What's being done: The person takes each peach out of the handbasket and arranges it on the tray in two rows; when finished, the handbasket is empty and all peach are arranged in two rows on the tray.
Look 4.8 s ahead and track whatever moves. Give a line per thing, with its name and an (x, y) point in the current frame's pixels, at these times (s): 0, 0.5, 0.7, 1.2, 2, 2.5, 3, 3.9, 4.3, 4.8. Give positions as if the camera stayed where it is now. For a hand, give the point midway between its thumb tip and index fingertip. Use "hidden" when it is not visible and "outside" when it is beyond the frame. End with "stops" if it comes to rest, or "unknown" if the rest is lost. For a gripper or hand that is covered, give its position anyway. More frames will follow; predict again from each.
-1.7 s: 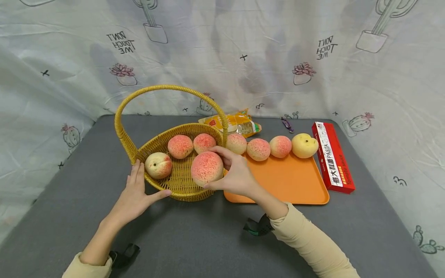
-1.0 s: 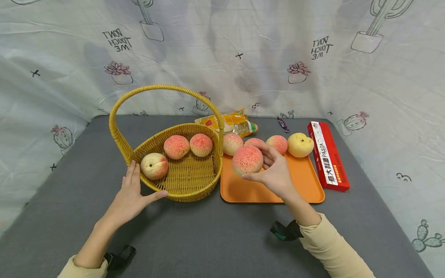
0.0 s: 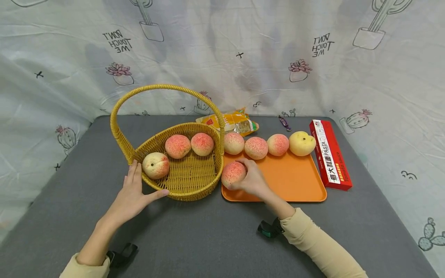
pink speckled peach: (202, 144) (202, 144) (202, 144) (202, 144) (202, 144) (202, 144) (198, 148) (193, 153) (200, 155) (233, 157)
right hand: (230, 175) (233, 172) (234, 167) (220, 160) (189, 152) (192, 141) (196, 145) (190, 152) (198, 154) (232, 156)

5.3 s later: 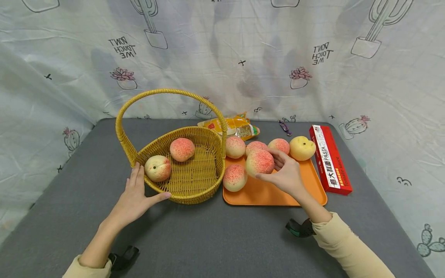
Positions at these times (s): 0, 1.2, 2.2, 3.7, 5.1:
pink speckled peach: (259, 164) (261, 176) (256, 180) stops
pink speckled peach: (182, 149) (182, 149) (182, 149) (184, 160) (189, 162)
right hand: (261, 163) (258, 175) (209, 163) (178, 155) (186, 160)

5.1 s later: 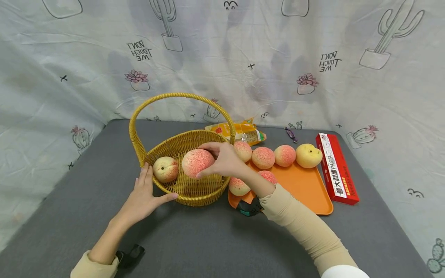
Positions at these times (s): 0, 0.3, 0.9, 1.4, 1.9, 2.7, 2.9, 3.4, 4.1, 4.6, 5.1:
pink speckled peach: (197, 164) (207, 168) (229, 175) (251, 172) (275, 176) (297, 175) (296, 178) (290, 183) stops
right hand: (194, 162) (205, 166) (227, 172) (250, 170) (275, 172) (297, 173) (295, 176) (288, 182) (283, 164) (234, 159) (183, 149)

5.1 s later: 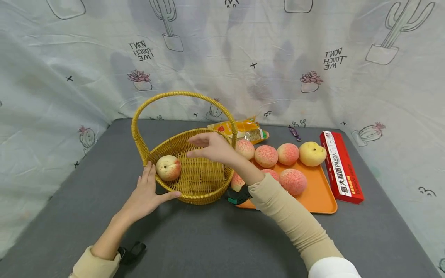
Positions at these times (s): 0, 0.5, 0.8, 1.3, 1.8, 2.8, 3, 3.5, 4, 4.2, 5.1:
cream and pink peach: (168, 168) (168, 168) (168, 168) (169, 170) (171, 170) (172, 172) (170, 167) (182, 154) (208, 150) (229, 152) (273, 155)
right hand: (184, 148) (172, 148) (170, 156) (171, 161) (172, 166) (168, 167) (167, 166) (179, 150) (212, 144) (232, 145) (277, 151)

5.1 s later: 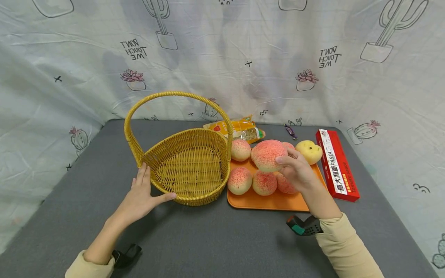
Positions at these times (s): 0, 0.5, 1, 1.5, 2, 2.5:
cream and pink peach: (269, 156) (277, 155) (281, 157) (300, 156) (312, 161) hidden
right hand: (273, 152) (279, 151) (285, 155) (303, 153) (312, 158) unknown

